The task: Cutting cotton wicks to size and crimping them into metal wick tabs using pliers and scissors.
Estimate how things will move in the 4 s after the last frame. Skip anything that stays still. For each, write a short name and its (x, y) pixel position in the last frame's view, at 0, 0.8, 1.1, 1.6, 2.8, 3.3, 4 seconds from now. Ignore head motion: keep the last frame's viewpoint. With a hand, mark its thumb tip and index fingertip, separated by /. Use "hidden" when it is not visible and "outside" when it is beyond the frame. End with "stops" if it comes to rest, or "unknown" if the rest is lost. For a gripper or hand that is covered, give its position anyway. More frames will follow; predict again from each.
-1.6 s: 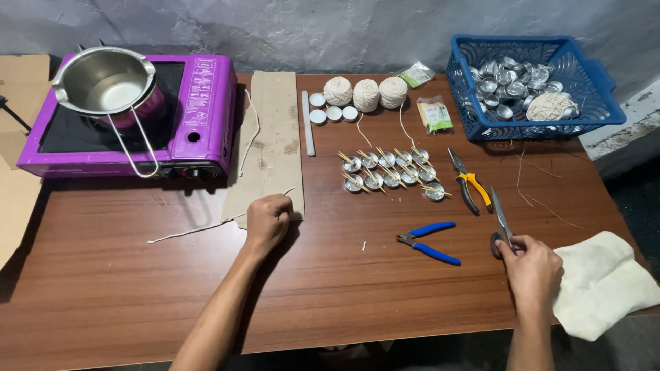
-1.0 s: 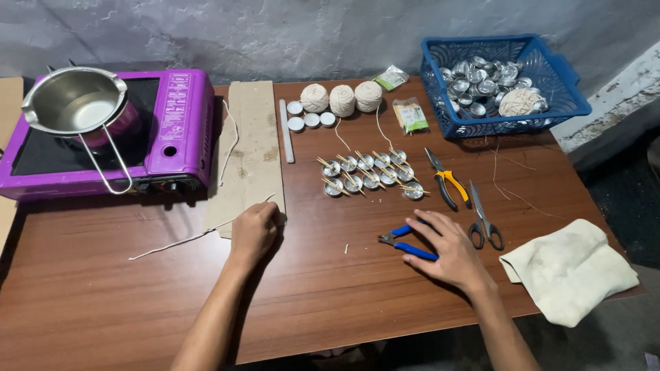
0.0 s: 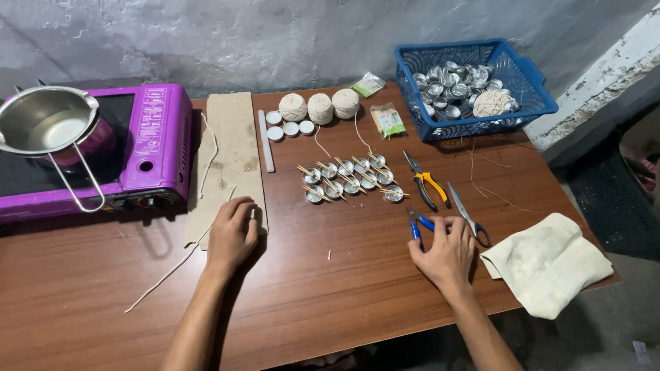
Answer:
long cotton wick string: (193, 248) (184, 267) (196, 241) (223, 192) (202, 243) stops
left hand: (251, 219)/(255, 208) (244, 202)/(247, 192) (218, 219)/(208, 219) (217, 194)/(210, 194) (249, 210)/(239, 203) stops
right hand: (418, 239)/(431, 222) (416, 233)/(429, 226) (417, 234)/(429, 227) (416, 234)/(429, 228) (437, 184)/(441, 183) (417, 181)/(426, 173) (420, 185)/(427, 177)

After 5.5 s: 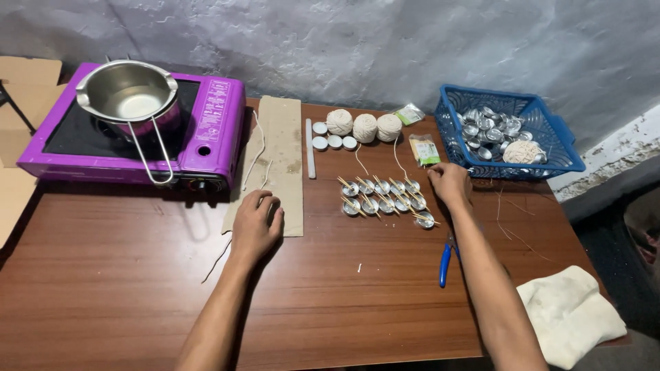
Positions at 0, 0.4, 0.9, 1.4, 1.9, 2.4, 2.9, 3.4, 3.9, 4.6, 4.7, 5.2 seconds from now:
pair of wooden toothpicks: hidden hidden hidden (429, 168) (437, 174) (431, 171) (431, 168) (386, 226) (366, 247) stops
left hand: (280, 209)/(277, 202) (281, 209)/(277, 203) (280, 209)/(276, 203) (279, 208)/(276, 203) (279, 209)/(276, 203) (279, 209)/(276, 203) (280, 209)/(276, 205) (310, 220)/(309, 211) (354, 250)/(361, 243) (358, 254)/(360, 246) stops
right hand: (430, 173)/(429, 172) (426, 168)/(430, 167) (427, 168)/(427, 167) (431, 175)/(431, 175) (441, 185)/(441, 186) (429, 176)/(435, 175) (432, 175)/(432, 175) (396, 232)/(396, 229) (373, 249)/(374, 247) (366, 252)/(362, 250) stops

